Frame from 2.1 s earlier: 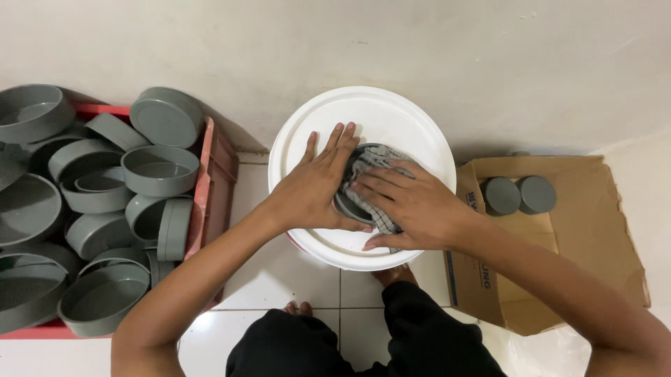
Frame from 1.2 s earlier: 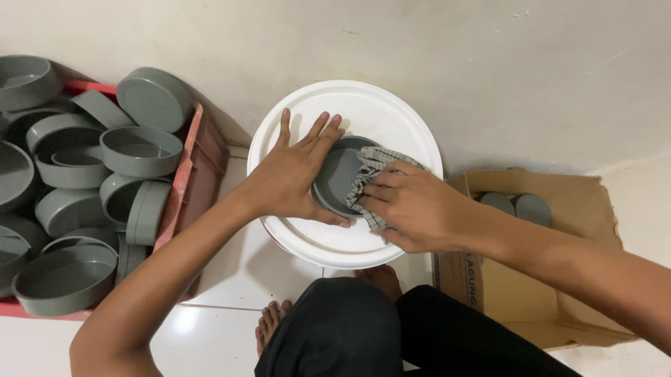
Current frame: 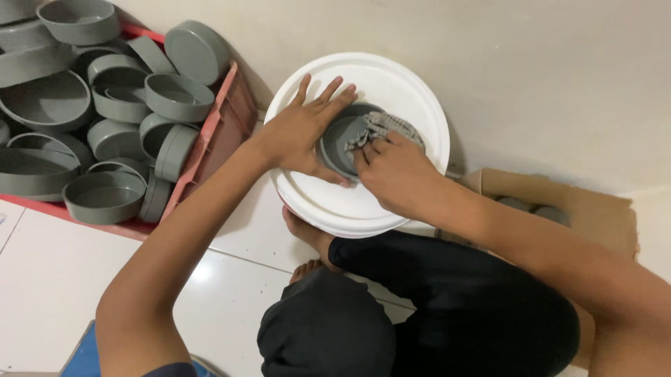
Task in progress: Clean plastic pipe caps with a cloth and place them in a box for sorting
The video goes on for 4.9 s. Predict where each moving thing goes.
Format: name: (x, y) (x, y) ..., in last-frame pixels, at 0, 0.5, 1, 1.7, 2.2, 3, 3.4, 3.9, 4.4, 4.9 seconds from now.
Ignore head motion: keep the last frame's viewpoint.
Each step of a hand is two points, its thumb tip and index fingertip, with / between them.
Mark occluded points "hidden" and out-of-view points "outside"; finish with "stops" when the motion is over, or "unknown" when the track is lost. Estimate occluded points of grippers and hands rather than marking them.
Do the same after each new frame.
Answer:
grey plastic pipe cap: (358, 141) (358, 143) (353, 145) (353, 150) (352, 151) (351, 134) (348, 136) (345, 154) stops
grey checked cloth: (384, 136) (383, 135) (375, 142) (428, 104) (430, 124) (430, 124) (430, 124) (430, 124) (417, 126) (346, 142)
left hand: (346, 191)/(357, 95) (348, 194)/(357, 100) (338, 196)/(354, 102) (329, 197)/(356, 102) (328, 198)/(348, 101) (325, 188)/(343, 110) (349, 122)/(335, 100) (325, 193)/(320, 126) (330, 214)/(338, 106) (334, 211)/(333, 111)
right hand: (374, 176)/(358, 157) (380, 180)/(362, 154) (374, 185)/(352, 147) (440, 122)/(426, 76) (356, 202)/(376, 116) (344, 185)/(372, 117) (367, 126)/(401, 100) (351, 188)/(382, 144) (387, 143)/(411, 107) (346, 177)/(332, 154)

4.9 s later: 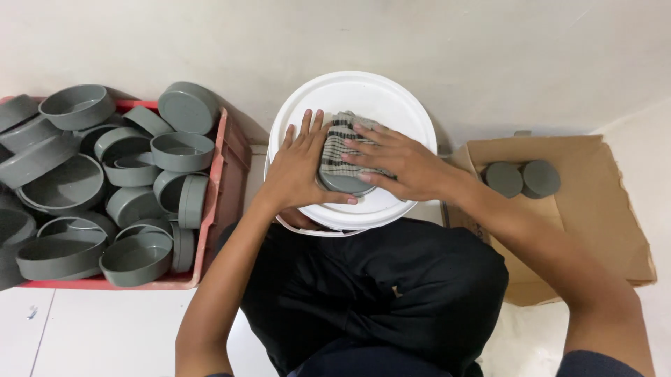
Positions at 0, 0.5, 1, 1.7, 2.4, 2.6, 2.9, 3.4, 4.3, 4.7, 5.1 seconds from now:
grey plastic pipe cap: (350, 162) (348, 166) (348, 161) (355, 160) (355, 160) (357, 151) (359, 145) (361, 145) (360, 139) stops
grey checked cloth: (352, 147) (357, 147) (357, 148) (367, 143) (370, 143) (368, 142) (377, 144) (377, 141) (384, 137) (382, 129) (366, 119)
left hand: (356, 209)/(331, 125) (355, 208)/(329, 124) (356, 207)/(329, 125) (353, 204)/(332, 122) (353, 205)/(337, 120) (354, 196)/(339, 115) (350, 183)/(341, 104) (349, 178)/(347, 95) (361, 182)/(341, 103) stops
right hand: (360, 176)/(343, 160) (362, 173)/(352, 152) (351, 192)/(340, 151) (355, 186)/(341, 165) (359, 181)/(342, 159) (356, 176)/(338, 154) (362, 177)/(346, 159) (362, 173)/(349, 159) (368, 169)/(354, 146) (365, 156)/(358, 130) (352, 146)/(347, 119)

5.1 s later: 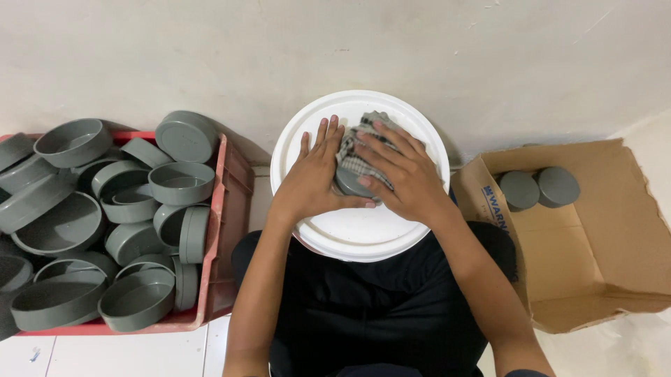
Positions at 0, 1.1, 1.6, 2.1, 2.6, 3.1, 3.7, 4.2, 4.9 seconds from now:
grey checked cloth: (373, 148) (377, 167) (375, 167) (375, 160) (382, 152) (373, 154) (372, 154) (376, 149) (371, 153)
left hand: (373, 213)/(342, 130) (359, 205)/(342, 124) (365, 208)/(338, 124) (368, 209)/(341, 125) (367, 208)/(342, 124) (368, 210)/(338, 127) (368, 208)/(337, 127) (372, 213)/(337, 127) (373, 212)/(337, 128)
right hand: (359, 177)/(352, 148) (363, 197)/(356, 187) (350, 210)/(347, 182) (345, 216)/(343, 169) (343, 213)/(348, 146) (340, 217)/(348, 145) (340, 208)/(356, 139) (360, 173)/(353, 151) (352, 192)/(348, 147)

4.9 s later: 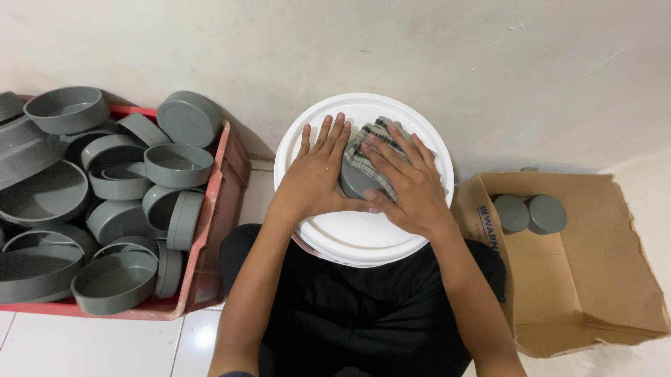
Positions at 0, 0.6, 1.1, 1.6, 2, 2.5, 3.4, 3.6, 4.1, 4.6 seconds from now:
grey checked cloth: (384, 155) (385, 158) (390, 160) (394, 156) (399, 159) (404, 164) (401, 165) (397, 169) (398, 168) (390, 168)
right hand: (360, 192)/(361, 147) (365, 189)/(355, 161) (355, 200)/(364, 151) (379, 173)/(371, 154) (384, 176)/(378, 151) (384, 185)/(383, 160) (380, 191)/(380, 167) (379, 194)/(373, 169) (372, 198)/(365, 170) (369, 203)/(357, 171)

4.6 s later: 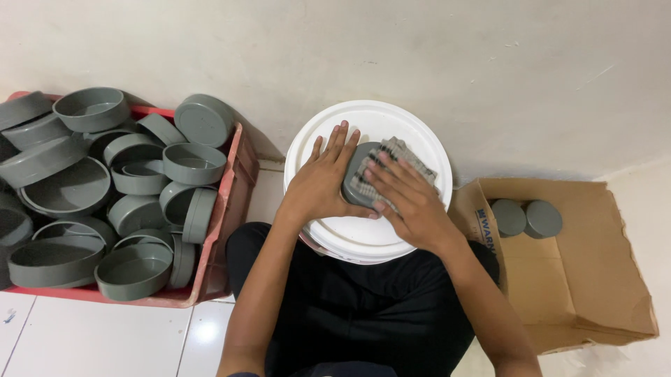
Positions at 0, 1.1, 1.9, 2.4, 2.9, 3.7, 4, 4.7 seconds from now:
grey checked cloth: (393, 172) (378, 172) (398, 167) (395, 182) (390, 164) (425, 175) stops
left hand: (376, 222)/(360, 132) (368, 222)/(353, 136) (375, 223)/(356, 137) (368, 220)/(354, 137) (373, 223)/(355, 138) (375, 226)/(356, 134) (372, 223)/(357, 139) (366, 209)/(364, 126)
right hand: (373, 203)/(363, 174) (362, 208)/(346, 185) (385, 185)/(371, 168) (385, 211)/(375, 200) (364, 195)/(351, 174) (374, 213)/(383, 149) (369, 222)/(386, 137) (370, 201)/(398, 135)

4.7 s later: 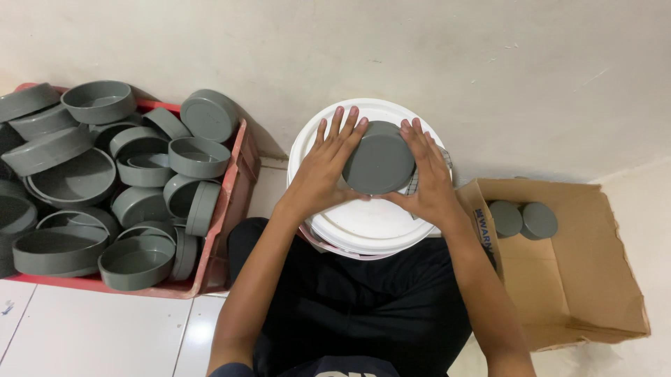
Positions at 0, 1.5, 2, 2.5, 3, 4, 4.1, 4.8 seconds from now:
grey plastic pipe cap: (379, 158) (372, 168) (369, 168) (366, 168) (367, 167) (362, 165) (368, 167) (370, 162)
grey checked cloth: (431, 175) (389, 180) (388, 180) (395, 188) (391, 181) (392, 181) (387, 172) (390, 166)
left hand: (368, 202)/(369, 120) (384, 200)/(378, 123) (382, 191)/(370, 117) (379, 190)/(360, 111) (378, 190)/(360, 109) (374, 186)/(348, 110) (373, 187)/(357, 111) (377, 184)/(363, 110)
right hand: (373, 194)/(401, 129) (393, 189)/(385, 154) (384, 189)/(388, 152) (398, 191)/(401, 159) (392, 187)/(391, 156) (392, 182)/(394, 151) (380, 182)/(377, 149) (382, 177)/(380, 144)

